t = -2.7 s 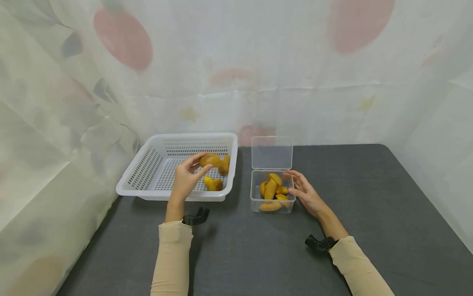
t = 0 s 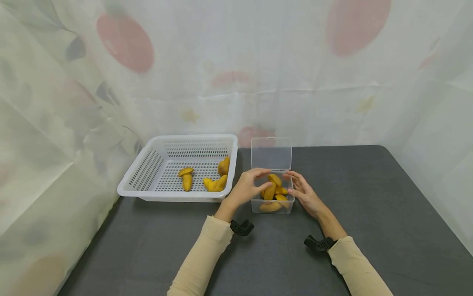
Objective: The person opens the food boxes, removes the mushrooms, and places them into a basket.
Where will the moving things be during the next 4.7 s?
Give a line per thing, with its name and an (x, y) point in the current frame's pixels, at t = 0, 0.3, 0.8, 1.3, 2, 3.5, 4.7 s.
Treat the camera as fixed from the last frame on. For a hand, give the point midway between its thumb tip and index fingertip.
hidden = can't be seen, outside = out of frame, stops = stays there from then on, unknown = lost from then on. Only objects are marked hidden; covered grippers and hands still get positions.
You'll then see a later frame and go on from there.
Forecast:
yellow-brown mushroom: (272, 186) (272, 186) (272, 186) (273, 186) (272, 186) (259, 174) (226, 168)
left hand: (267, 179) (269, 180) (271, 181) (274, 183) (271, 183) (255, 168) (219, 162)

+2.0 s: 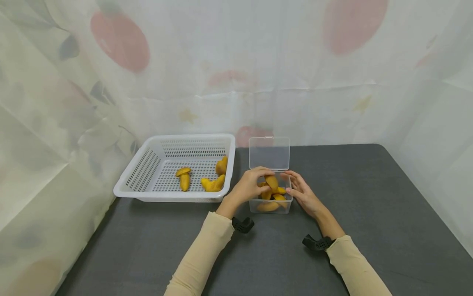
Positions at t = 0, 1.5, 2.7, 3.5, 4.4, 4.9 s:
yellow-brown mushroom: (270, 185) (257, 174) (224, 167) (204, 170) (193, 182) (186, 189)
left hand: (269, 182) (253, 168) (217, 162) (197, 163) (195, 168) (209, 171)

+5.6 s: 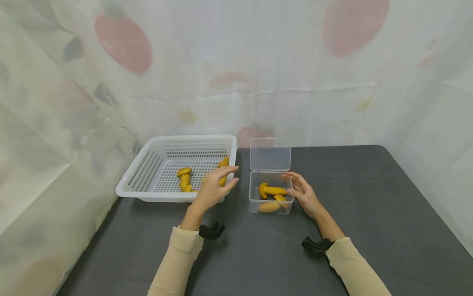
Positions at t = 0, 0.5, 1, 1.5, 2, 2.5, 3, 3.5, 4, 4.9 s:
yellow-brown mushroom: (273, 206) (273, 206) (273, 206) (273, 206) (273, 204) (275, 200) (276, 195) (276, 191) (274, 185) (264, 176)
left hand: (233, 175) (254, 181) (269, 187) (279, 197) (278, 201) (277, 195) (276, 192) (274, 186) (272, 180) (261, 169)

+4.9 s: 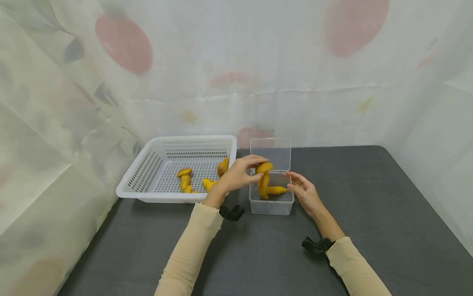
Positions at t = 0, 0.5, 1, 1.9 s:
yellow-brown mushroom: (264, 176) (253, 170) (237, 167) (218, 165)
left hand: (261, 169) (247, 163) (229, 159) (209, 160)

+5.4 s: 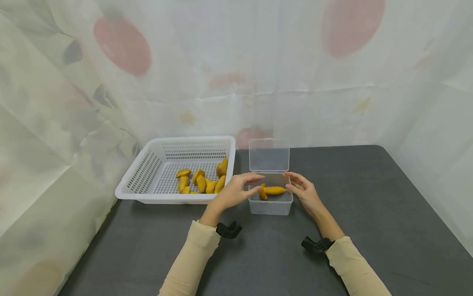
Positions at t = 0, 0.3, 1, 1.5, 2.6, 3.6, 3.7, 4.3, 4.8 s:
left hand: (259, 185) (265, 186) (267, 187) (265, 191) (268, 197) (267, 196) (266, 195) (264, 189) (262, 186)

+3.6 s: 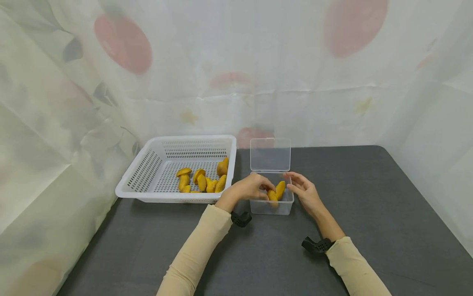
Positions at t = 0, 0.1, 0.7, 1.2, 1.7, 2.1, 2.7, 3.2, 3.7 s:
yellow-brown mushroom: (276, 193) (276, 191) (274, 185) (273, 181) (264, 176) (252, 172) (239, 170) (227, 166) (216, 166)
left hand: (268, 196) (267, 194) (265, 189) (263, 185) (253, 180) (241, 179) (228, 177) (216, 174) (207, 173)

